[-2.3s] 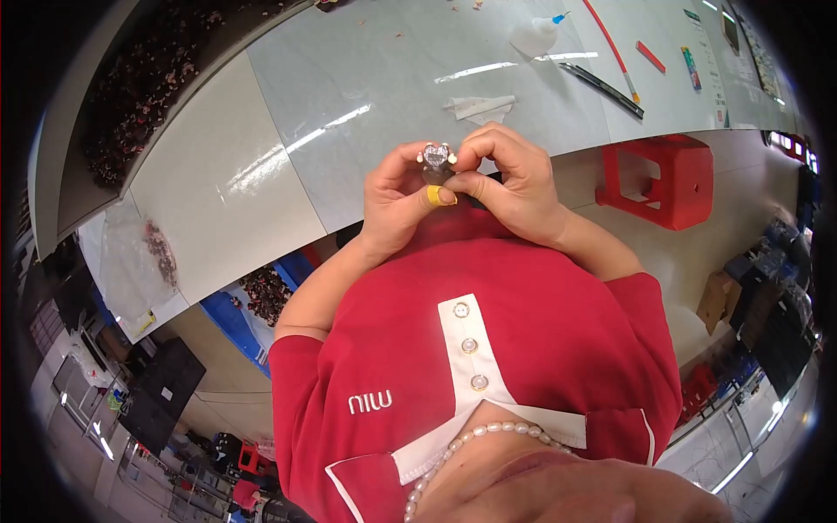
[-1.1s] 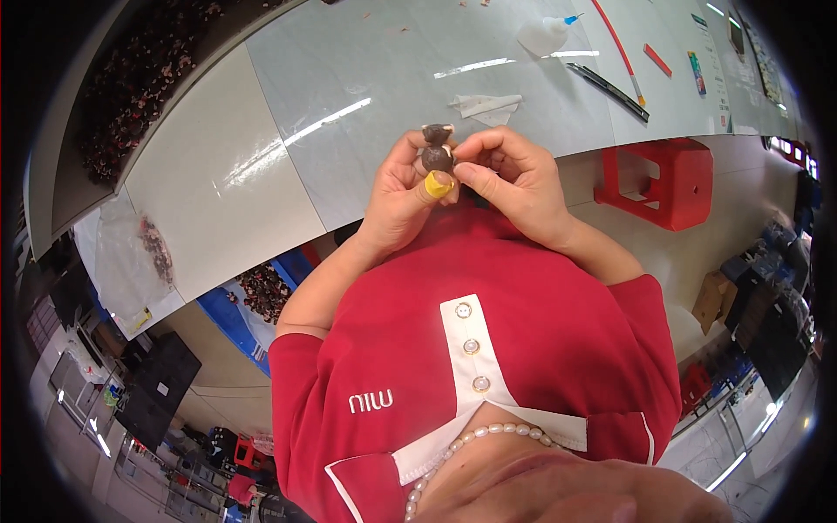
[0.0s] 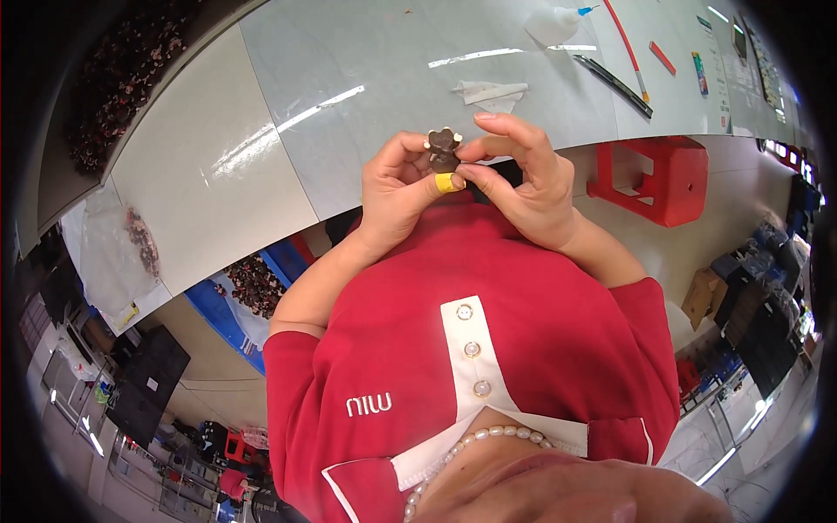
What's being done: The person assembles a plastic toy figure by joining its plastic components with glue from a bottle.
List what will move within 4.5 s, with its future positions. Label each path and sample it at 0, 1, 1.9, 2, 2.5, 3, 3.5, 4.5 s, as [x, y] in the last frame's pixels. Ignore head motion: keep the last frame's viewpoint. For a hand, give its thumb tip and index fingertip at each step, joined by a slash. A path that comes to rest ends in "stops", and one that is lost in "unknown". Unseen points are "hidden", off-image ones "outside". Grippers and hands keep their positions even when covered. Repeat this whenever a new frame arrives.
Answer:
small brown plastic toy figure: [443, 150] [438, 168] [434, 165] [431, 163] [418, 155] [411, 140] [413, 136] [398, 134]
white glue bottle with blue tip: [555, 26] [555, 26] [555, 26] [555, 26] [555, 26] [555, 26] [553, 26] [531, 149]
left hand: [454, 178]/[441, 147] [452, 198]/[439, 166] [443, 198]/[439, 152] [439, 195]/[435, 147] [418, 181]/[427, 137] [389, 161]/[423, 132] [392, 156]/[430, 126] [402, 163]/[411, 116]
right hand: [468, 168]/[484, 114] [465, 183]/[456, 107] [451, 184]/[462, 126] [452, 184]/[461, 129] [447, 187]/[481, 132] [537, 87]/[606, 67] [538, 41]/[578, 12] [528, 168]/[523, 136]

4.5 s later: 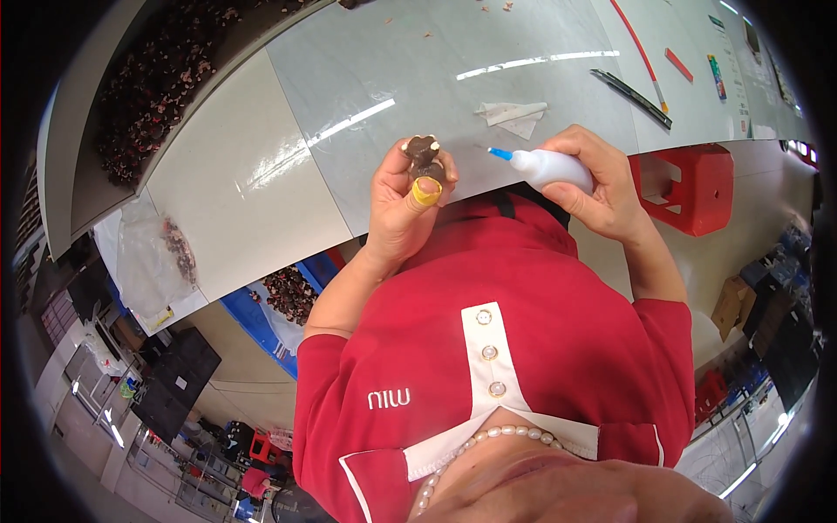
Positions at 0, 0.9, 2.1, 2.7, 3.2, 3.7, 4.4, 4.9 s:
small brown plastic toy figure: [424, 160] [422, 161] [429, 154] [434, 166] [439, 170] stops
white glue bottle with blue tip: [549, 170] [537, 186] [549, 190] [549, 190] [548, 186] [550, 185] stops
left hand: [427, 188]/[435, 142] [437, 189]/[429, 142] [433, 180]/[438, 138] [425, 200]/[446, 153] [439, 201]/[448, 157] [440, 201]/[449, 155] [448, 204]/[452, 155] [448, 200]/[449, 152]
right hand: [547, 189]/[542, 157] [533, 203]/[535, 172] [548, 207]/[545, 175] stops

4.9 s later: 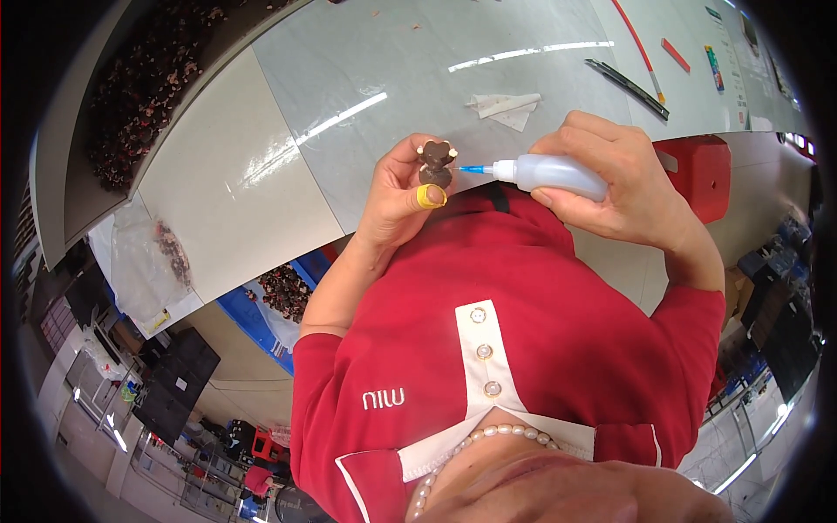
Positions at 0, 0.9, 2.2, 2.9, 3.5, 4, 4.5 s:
small brown plastic toy figure: [435, 163] [431, 169] [439, 174] [424, 191] [427, 189] [440, 181] [457, 175]
white glue bottle with blue tip: [549, 174] [565, 71] [554, 69] stops
left hand: [439, 196]/[440, 146] [420, 200]/[443, 164] [449, 221]/[445, 156] [432, 238]/[431, 175] [436, 232]/[436, 170] [450, 222]/[445, 168] [471, 217]/[455, 157]
right hand: [553, 191]/[543, 159] [558, 78]/[573, 57] [458, 198]/[463, 168] [439, 218]/[447, 190] [447, 211]/[450, 189] [458, 203]/[463, 183] [470, 192]/[475, 173]

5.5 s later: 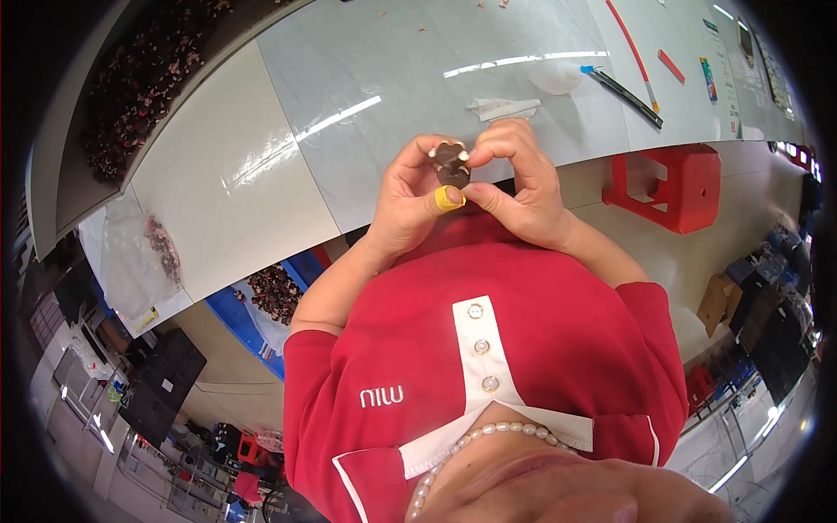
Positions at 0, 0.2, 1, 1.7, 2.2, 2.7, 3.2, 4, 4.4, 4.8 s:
small brown plastic toy figure: [451, 165] [452, 159] [461, 161] [467, 170] [472, 178] [478, 188] [479, 188] [474, 224] [476, 233] [476, 235]
left hand: [458, 197]/[452, 149] [456, 186]/[442, 127] [435, 167]/[442, 137] [452, 186]/[450, 150] [469, 209]/[462, 155] [477, 211]/[469, 183] [478, 206]/[469, 184] [460, 225]/[475, 200] [462, 232]/[475, 213] [466, 235]/[477, 215]
right hand: [469, 189]/[474, 163] [470, 185]/[471, 152] [481, 179]/[463, 144] [485, 177]/[491, 153] [494, 179]/[493, 156] [496, 186]/[498, 174] [498, 179]/[493, 168] [490, 219]/[491, 212] [492, 224]/[490, 219] [491, 227]/[488, 221]

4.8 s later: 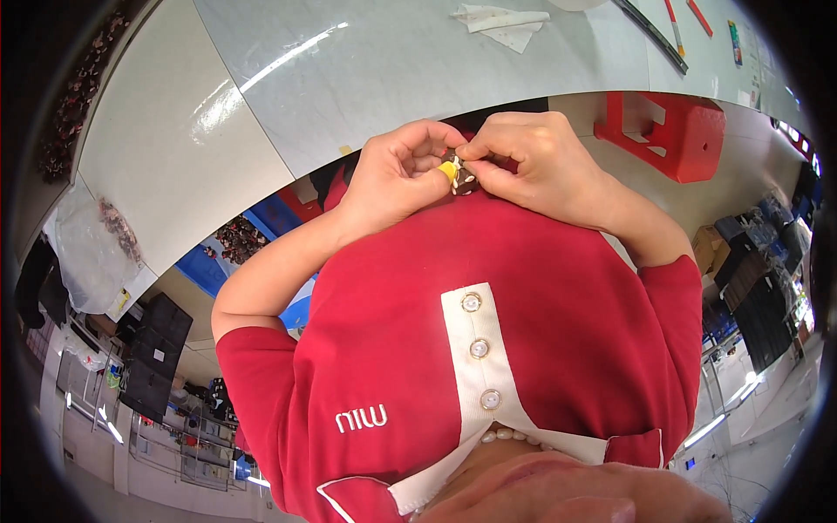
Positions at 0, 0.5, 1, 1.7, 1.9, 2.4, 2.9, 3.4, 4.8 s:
small brown plastic toy figure: [460, 173] [458, 169] [449, 160] [444, 154] stops
white glue bottle with blue tip: [577, 1] [577, 1] [577, 1] outside [569, 3] [547, 113] [542, 116] [543, 117] [579, 74]
left hand: [447, 173]/[461, 147] [436, 174]/[459, 143] [420, 166]/[443, 133] [421, 162]/[442, 123] [413, 156]/[435, 121] [403, 147]/[430, 118] [404, 147]/[431, 122] [410, 149]/[434, 122] [414, 159]/[439, 123]
right hand: [480, 163]/[475, 156] [483, 151]/[477, 136] [516, 89]/[530, 64] outside [532, 18]/outside [557, 124]/[542, 91] [558, 124]/[536, 92] [560, 127]/[541, 96] [567, 94]/[565, 57]

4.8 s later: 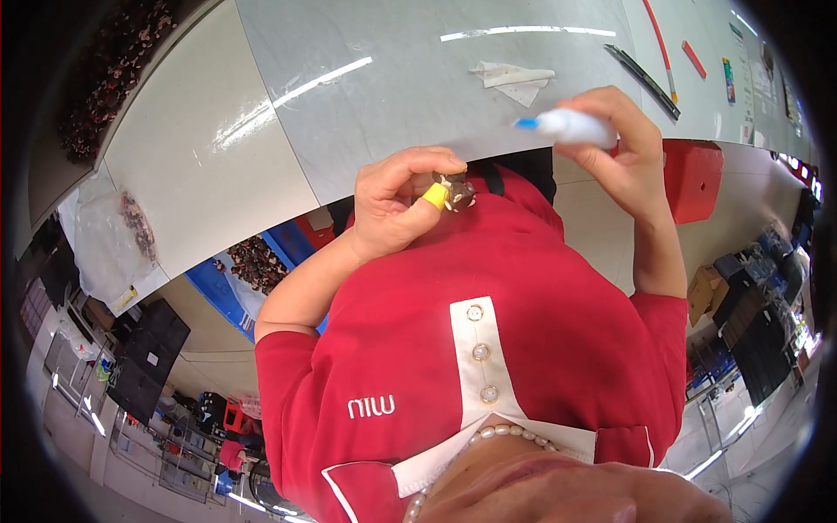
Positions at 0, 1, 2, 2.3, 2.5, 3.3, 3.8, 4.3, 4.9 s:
small brown plastic toy figure: [454, 191] [444, 216] [451, 221] [453, 223] [456, 224] [464, 212] [470, 208] [467, 203] [462, 194]
white glue bottle with blue tip: [575, 128] [577, 61] stops
left hand: [430, 198]/[455, 168] [419, 216]/[451, 196] [437, 216]/[450, 136] [424, 224]/[454, 128] [426, 226]/[456, 127] [438, 210]/[453, 112] [459, 236]/[463, 118] [461, 218]/[467, 116] [458, 201]/[457, 113]
right hand: [566, 145]/[565, 112] [481, 198]/[458, 123] [469, 217]/[443, 177] [471, 222]/[453, 196] [474, 224]/[459, 197] [487, 211]/[465, 190] [493, 208]/[475, 184] [493, 198]/[469, 184] [482, 198]/[464, 166]

